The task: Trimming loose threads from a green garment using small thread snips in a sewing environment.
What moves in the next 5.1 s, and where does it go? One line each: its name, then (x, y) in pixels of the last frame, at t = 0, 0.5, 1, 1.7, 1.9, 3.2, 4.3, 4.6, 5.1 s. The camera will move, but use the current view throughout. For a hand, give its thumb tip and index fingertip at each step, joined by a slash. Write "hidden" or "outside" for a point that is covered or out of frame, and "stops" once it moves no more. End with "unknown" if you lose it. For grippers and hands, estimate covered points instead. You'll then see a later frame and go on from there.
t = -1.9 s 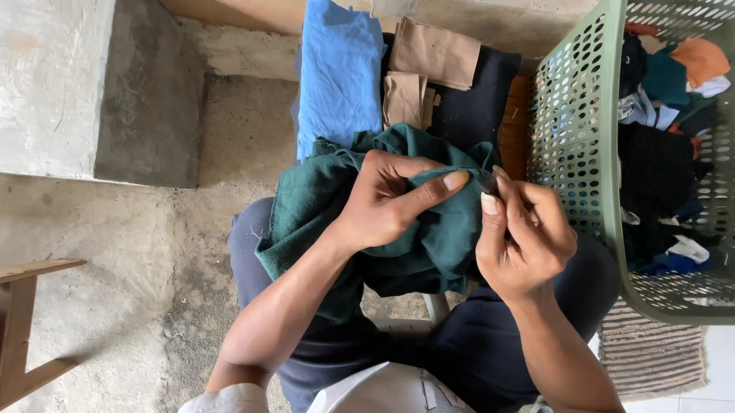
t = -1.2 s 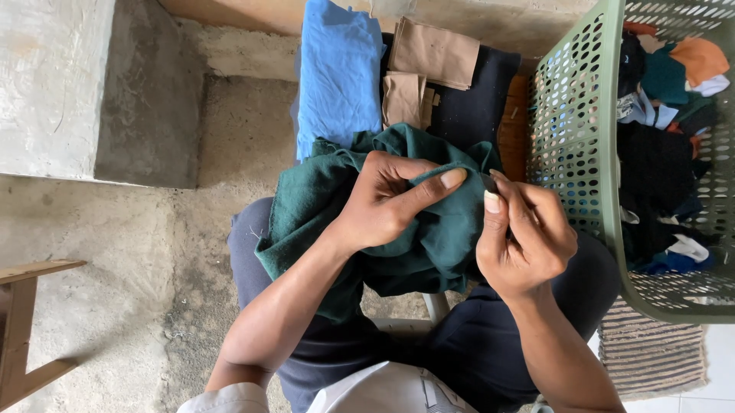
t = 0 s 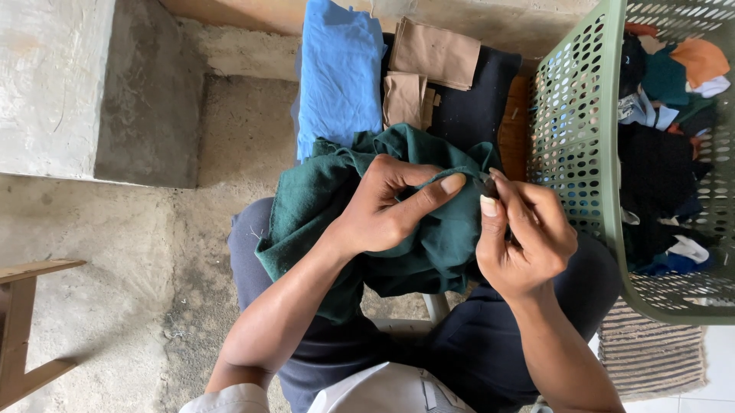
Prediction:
small thread snips: (490, 189) (486, 187) (486, 186) (477, 198) (509, 212) (490, 186) (481, 189) stops
left hand: (443, 178)/(440, 217) (450, 179)/(430, 225) (453, 183)/(421, 227) (452, 196)/(409, 229) (453, 202)/(415, 235) (460, 188)/(424, 188) (460, 197)/(414, 193) stops
right hand: (491, 192)/(493, 180) (490, 191)/(492, 183) (491, 189)/(489, 181) (484, 201)/(485, 182) (462, 236)/(475, 187) (492, 190)/(499, 164) (483, 193)/(485, 181) stops

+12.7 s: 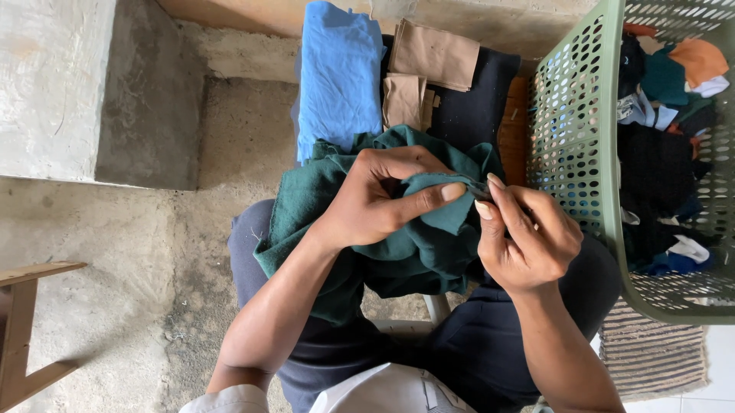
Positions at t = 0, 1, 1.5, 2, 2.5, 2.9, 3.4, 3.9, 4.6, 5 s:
small thread snips: (482, 193) (480, 194) (480, 195) (480, 196) (475, 194) (474, 196) (462, 203) (459, 207) stops
left hand: (453, 195)/(461, 186) (451, 199)/(462, 187) (454, 200)/(465, 188) (451, 200)/(462, 189) (449, 195)/(463, 193) (452, 195)/(465, 198) (447, 208)/(454, 211) (446, 213)/(456, 215) (443, 208)/(455, 213) (445, 216)/(457, 217)
right hand: (483, 195)/(488, 178) (480, 196)/(485, 176) (480, 197)/(484, 176) (482, 195)/(484, 180) (477, 197)/(480, 177) (477, 196)/(480, 180) (466, 204)/(464, 184) (465, 206)/(461, 186) (462, 210)/(456, 189) (465, 212)/(459, 194)

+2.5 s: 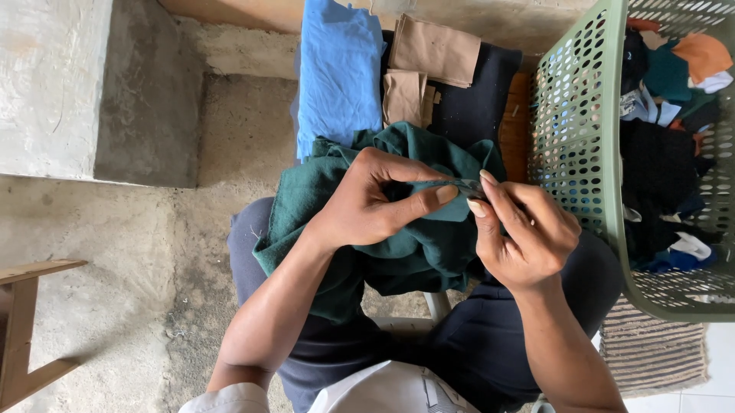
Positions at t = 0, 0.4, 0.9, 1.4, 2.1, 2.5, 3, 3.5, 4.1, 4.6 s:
small thread snips: (475, 192) (475, 194) (462, 201) (460, 205) (458, 206) (461, 209) (460, 209) (459, 211) (453, 210) (449, 208)
left hand: (450, 193)/(463, 191) (453, 193)/(466, 195) (448, 206)/(455, 209) (447, 211)/(457, 214) (444, 206)/(456, 211) (445, 214)/(457, 215) stops
right hand: (478, 194)/(481, 175) (478, 194)/(481, 177) (467, 202)/(465, 182) (466, 204)/(462, 184) (462, 208)/(457, 187) (466, 210)/(459, 191) (465, 212)/(459, 192) (463, 212)/(455, 194) (460, 211)/(451, 194) (454, 211)/(446, 190)

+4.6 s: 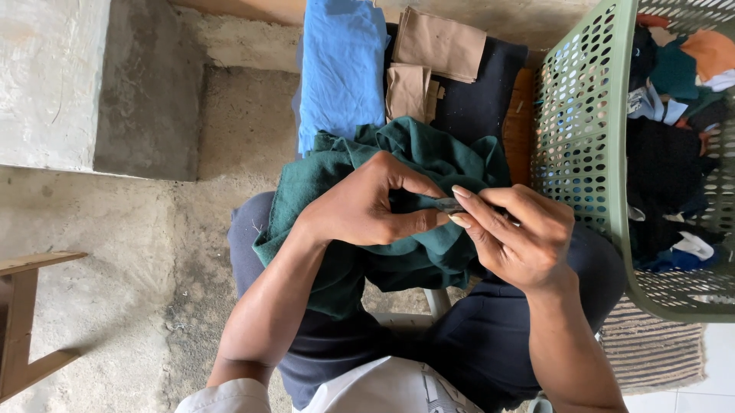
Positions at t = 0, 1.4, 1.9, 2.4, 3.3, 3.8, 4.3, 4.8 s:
dark green garment: (400, 248) (401, 238) (402, 233) (404, 238) (405, 252) stops
small thread snips: (454, 205) (506, 206) (548, 184) (562, 208) (490, 196) stops
left hand: (451, 216)/(468, 214) (451, 202)/(464, 184) (450, 200)/(438, 191) (458, 189)/(421, 183) (473, 204)/(420, 191) (472, 212)/(415, 194) stops
right hand: (458, 208)/(450, 187) (475, 195)/(478, 200) (502, 183)/(501, 194) (508, 201)/(514, 210) (495, 206)/(497, 181) stops

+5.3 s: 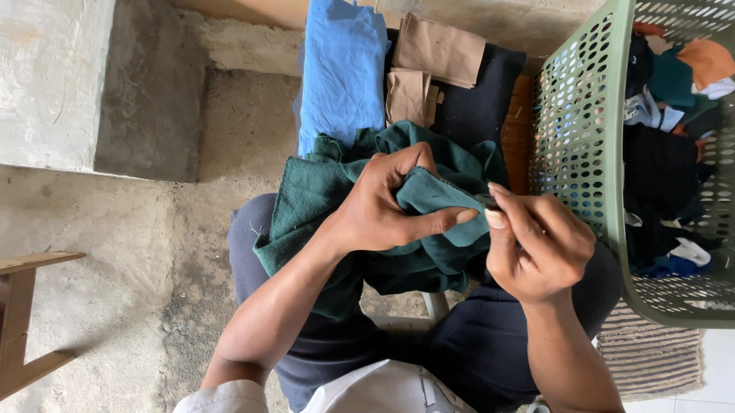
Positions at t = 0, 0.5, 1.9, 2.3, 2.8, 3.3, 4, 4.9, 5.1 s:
small thread snips: (489, 202) (499, 210) (487, 221) (487, 220) (490, 221) (499, 215) (496, 202) (489, 206) (489, 206)
left hand: (470, 216)/(412, 197) (463, 217)/(435, 203) (460, 222)/(439, 208) (460, 224)/(435, 211) (460, 222)/(434, 207) (463, 217)/(424, 204) (465, 202)/(399, 185) (467, 208)/(398, 182) (468, 211)/(405, 185)
right hand: (497, 212)/(497, 191) (515, 220)/(496, 207) (496, 230)/(493, 203) (496, 228)/(495, 207) (500, 229)/(497, 203) (507, 222)/(501, 199) (507, 208)/(497, 195) (497, 212)/(489, 200) (496, 214)/(491, 200)

